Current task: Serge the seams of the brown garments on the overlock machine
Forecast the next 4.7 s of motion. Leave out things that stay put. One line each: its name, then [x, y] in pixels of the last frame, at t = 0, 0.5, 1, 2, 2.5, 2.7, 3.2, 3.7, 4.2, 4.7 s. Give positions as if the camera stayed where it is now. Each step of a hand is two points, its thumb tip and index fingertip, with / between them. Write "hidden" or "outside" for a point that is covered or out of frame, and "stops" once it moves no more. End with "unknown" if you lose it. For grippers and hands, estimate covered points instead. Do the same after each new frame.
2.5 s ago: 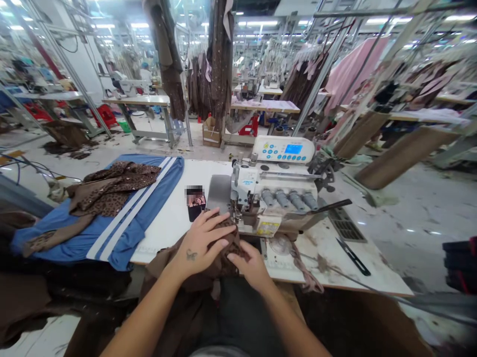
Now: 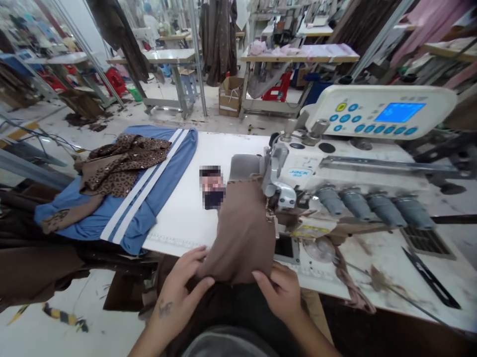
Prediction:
brown garment with leopard-print panel: [238, 238] [233, 240] [220, 253] [222, 262] [204, 268] [177, 269] [193, 228] [180, 231] [186, 233] [193, 226]
left hand: [208, 273]/[208, 256] [198, 288]/[198, 280] [183, 295]/[182, 271] unknown
right hand: [255, 268]/[264, 292] [254, 272]/[263, 293] [256, 274]/[275, 294] [256, 277]/[272, 293] [255, 277]/[272, 293] [260, 266]/[272, 280] [290, 316]/[284, 316] [268, 255]/[270, 274] [267, 256]/[274, 275] [273, 252]/[278, 270]

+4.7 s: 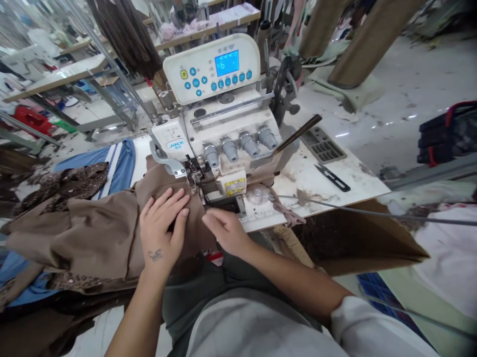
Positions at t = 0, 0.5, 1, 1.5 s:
brown garment with leopard-print panel: [104, 233] [99, 234] [98, 227] [74, 238]
left hand: [187, 210]/[191, 198] [179, 178]/[182, 171] [188, 209]/[188, 193] [165, 174]/[169, 165]
right hand: [202, 219]/[217, 231] [198, 223]/[218, 235] [199, 217]/[196, 226] [195, 228]/[198, 236]

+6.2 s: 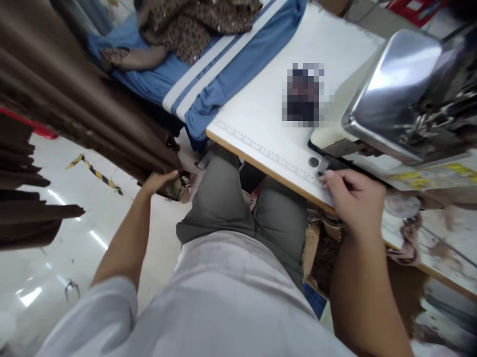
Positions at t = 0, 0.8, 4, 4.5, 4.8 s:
brown garment with leopard-print panel: [89, 104] [80, 151] [235, 127] [348, 100] [336, 90]
left hand: [178, 162]/[173, 164] [101, 189]/[103, 188] unknown
right hand: [332, 174]/[326, 179] [196, 199]/[191, 201] [266, 202]/[261, 185] outside/[426, 123] [382, 188]/[384, 161]

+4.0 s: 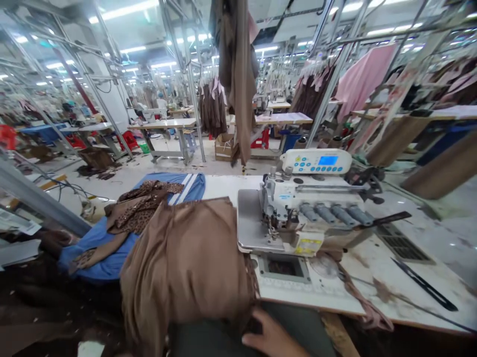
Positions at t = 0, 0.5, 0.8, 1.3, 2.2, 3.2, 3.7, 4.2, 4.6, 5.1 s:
brown garment with leopard-print panel: [190, 263] [220, 255] [213, 253] [232, 267] [241, 260] [244, 266] [247, 249] [252, 240] [230, 241] [225, 247]
right hand: [242, 333]/[233, 310] [277, 265]/[264, 240] [279, 285]/[276, 256] [263, 339]/[257, 336] [272, 310]/[264, 308] [284, 320]/[289, 340] [285, 298]/[285, 317] [283, 262]/[279, 276] [277, 272]/[285, 293] [272, 292]/[286, 317]

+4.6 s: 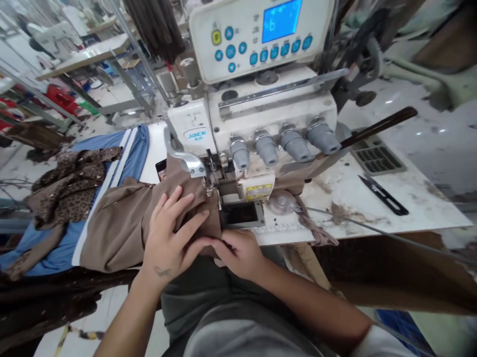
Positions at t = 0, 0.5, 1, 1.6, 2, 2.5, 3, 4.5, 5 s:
brown garment with leopard-print panel: [142, 226] [148, 229] [140, 224] [138, 220] [133, 221] [119, 219] [103, 223] [145, 225] [178, 301]
right hand: [212, 240]/[225, 255] [209, 260]/[228, 273] [212, 284]/[227, 293] [207, 233]/[229, 250] [209, 264]/[227, 275] [208, 261]/[227, 275] [206, 220]/[229, 237] [219, 210]/[220, 213] unknown

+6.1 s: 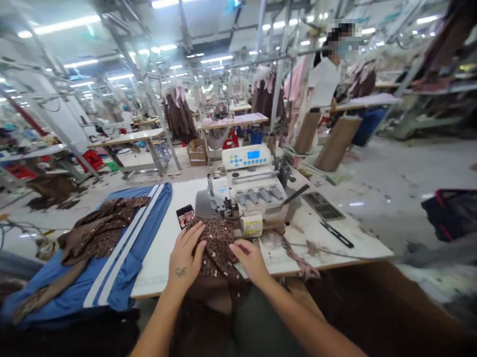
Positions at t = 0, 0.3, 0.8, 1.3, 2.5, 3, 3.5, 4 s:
brown garment with leopard-print panel: [212, 263] [203, 276] [202, 284] [210, 282] [211, 274] [206, 270] [202, 273] [198, 278]
left hand: [204, 243]/[206, 227] [189, 246]/[186, 235] [207, 236]/[209, 225] [214, 222]/[214, 220] [217, 218]/[212, 218] [185, 294]/[179, 283] [177, 304]/[178, 290] [166, 308]/[168, 301]
right hand: [229, 243]/[230, 252] [222, 275]/[223, 263] [207, 275]/[206, 263] [222, 265]/[229, 276] [223, 274]/[237, 292] [228, 260]/[240, 276] [223, 265]/[239, 282] [220, 278]/[240, 295]

